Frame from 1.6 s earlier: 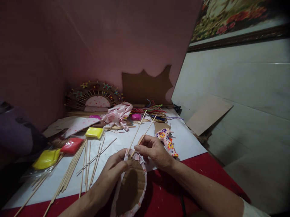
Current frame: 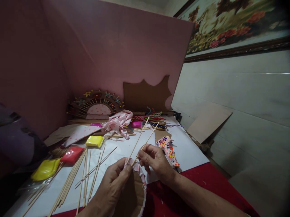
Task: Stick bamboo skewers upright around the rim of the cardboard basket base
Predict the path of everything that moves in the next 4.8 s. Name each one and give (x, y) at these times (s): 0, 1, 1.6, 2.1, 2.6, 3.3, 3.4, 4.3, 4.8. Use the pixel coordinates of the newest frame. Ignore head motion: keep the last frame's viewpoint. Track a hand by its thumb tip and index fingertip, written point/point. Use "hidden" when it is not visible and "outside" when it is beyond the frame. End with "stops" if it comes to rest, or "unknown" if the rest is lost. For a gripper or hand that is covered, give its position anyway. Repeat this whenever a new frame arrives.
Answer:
fabric-edged cardboard base: (131, 193) (127, 189) (129, 189) (135, 181) (137, 182) (135, 194) (135, 198) (136, 197) (137, 189)
left hand: (135, 164)/(141, 166) (129, 158)/(132, 157) (130, 159)/(134, 159) (111, 151)/(117, 151) (118, 154)/(119, 160) (127, 156)/(129, 156) (126, 156)/(130, 154) (122, 153)/(125, 153) (121, 153)/(124, 157)
right hand: (140, 151)/(140, 157) (133, 163)/(135, 164) (133, 163)/(136, 164) (139, 156)/(142, 157) (139, 156)/(142, 156) (133, 165)/(138, 165) (131, 169)/(137, 169) (133, 167)/(137, 167) (136, 159)/(140, 160)

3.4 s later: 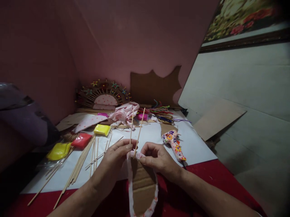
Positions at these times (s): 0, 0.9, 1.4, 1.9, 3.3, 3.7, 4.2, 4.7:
fabric-edged cardboard base: (143, 184) (144, 184) (144, 177) (135, 172) (131, 169) (132, 174) (133, 179) (132, 178)
floral hot glue gun: (174, 142) (174, 142) (174, 142) (174, 142) (194, 137) (181, 155) (169, 159) (166, 163)
left hand: (134, 145)/(137, 143) (130, 142)/(133, 142) (128, 142)/(131, 146) (143, 155)/(144, 154) (138, 153)/(138, 152) (143, 158)/(144, 157) (145, 162)/(147, 160) (144, 162)/(147, 160)
right hand: (139, 158)/(144, 158) (140, 156)/(144, 156) (144, 149)/(147, 150) (151, 137)/(152, 139) (190, 137)/(188, 136) (177, 163)/(172, 163) (166, 169)/(167, 174) (164, 174)/(156, 164)

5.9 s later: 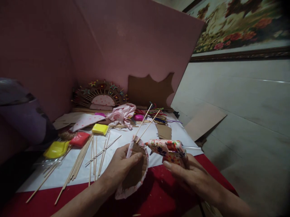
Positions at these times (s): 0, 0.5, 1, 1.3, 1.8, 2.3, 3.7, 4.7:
right hand: (166, 162)/(161, 162) (165, 161)/(160, 158) (162, 161)/(154, 156) (162, 162)/(155, 160) (164, 161)/(158, 159) (164, 162)/(161, 165) (162, 160)/(157, 155) (162, 163)/(152, 154)

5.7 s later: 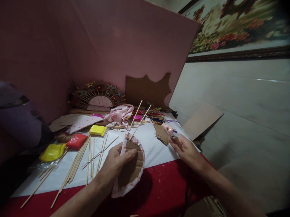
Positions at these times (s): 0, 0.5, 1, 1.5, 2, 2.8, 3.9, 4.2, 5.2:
fabric-edged cardboard base: (130, 165) (150, 190) (152, 196) (126, 166) (131, 170) stops
floral hot glue gun: (172, 133) (164, 138) (165, 136) stops
short bamboo stick: hidden (116, 159) (134, 143) (152, 127) (149, 138) (146, 142) (145, 147) (142, 149) (146, 149)
left hand: (138, 149)/(137, 150) (158, 193)/(160, 195) (168, 209)/outside (136, 147)/(137, 148) (141, 153)/(142, 154) (141, 153)/(143, 153) (140, 151)/(142, 151) stops
right hand: (170, 140)/(171, 144) (158, 138)/(159, 138) (116, 165)/(114, 156) (156, 124)/(158, 125) (150, 143)/(152, 142) (149, 149)/(150, 145) (149, 154)/(149, 150) (146, 157)/(144, 154) (148, 158)/(147, 153)

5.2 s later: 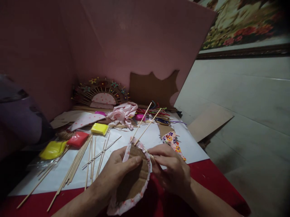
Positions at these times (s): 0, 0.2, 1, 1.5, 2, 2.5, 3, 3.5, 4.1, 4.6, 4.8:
fabric-edged cardboard base: (132, 177) (131, 177) (137, 193) outside (133, 198) (130, 178) (135, 180) (135, 181) stops
long bamboo skewer: (102, 152) (102, 152) (102, 152) (102, 152) (134, 116) (160, 132) (157, 135) stops
short bamboo stick: (151, 156) (145, 157) (153, 136) (144, 137) (137, 137) stops
left hand: (143, 157)/(144, 157) (144, 156)/(143, 157) (152, 178)/(153, 175) (154, 214)/(157, 203) (147, 180)/(152, 172) (143, 157)/(144, 154) (147, 161)/(149, 158) (148, 161)/(149, 160) (148, 163)/(151, 159) (147, 157)/(148, 158) (145, 153)/(147, 156)
right hand: (153, 165)/(153, 162) (151, 167)/(149, 165) (152, 135)/(152, 132) (128, 135)/(123, 137) (132, 120)/(133, 121) (160, 131)/(162, 133) (157, 132)/(159, 137) (158, 132)/(160, 137) (156, 134)/(160, 137) stops

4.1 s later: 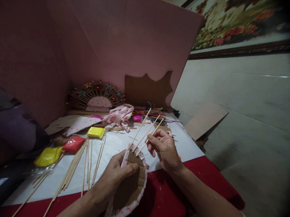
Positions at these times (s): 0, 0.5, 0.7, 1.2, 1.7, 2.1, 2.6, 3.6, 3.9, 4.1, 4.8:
fabric-edged cardboard base: (128, 184) (128, 183) (127, 183) (126, 184) (125, 188) (126, 186) (125, 182) (129, 179) (129, 178) (129, 180) (132, 177)
left hand: (142, 164)/(145, 159) (141, 158)/(142, 159) (139, 154)/(141, 157) (137, 155)/(139, 158) (136, 158)/(137, 161) (134, 157)/(136, 160) (135, 152)/(135, 154) (131, 146)/(137, 151) (133, 146)/(137, 150) (132, 146)/(138, 151) (122, 143)/(120, 154)
right hand: (150, 135)/(154, 138) (150, 135)/(154, 138) (150, 136)/(153, 139) (147, 139)/(150, 141) (145, 141)/(148, 142) (147, 138)/(147, 141) (138, 146)/(137, 150) (137, 147)/(140, 151) (137, 147)/(140, 150) (136, 148)/(140, 149) (138, 146)/(143, 148)

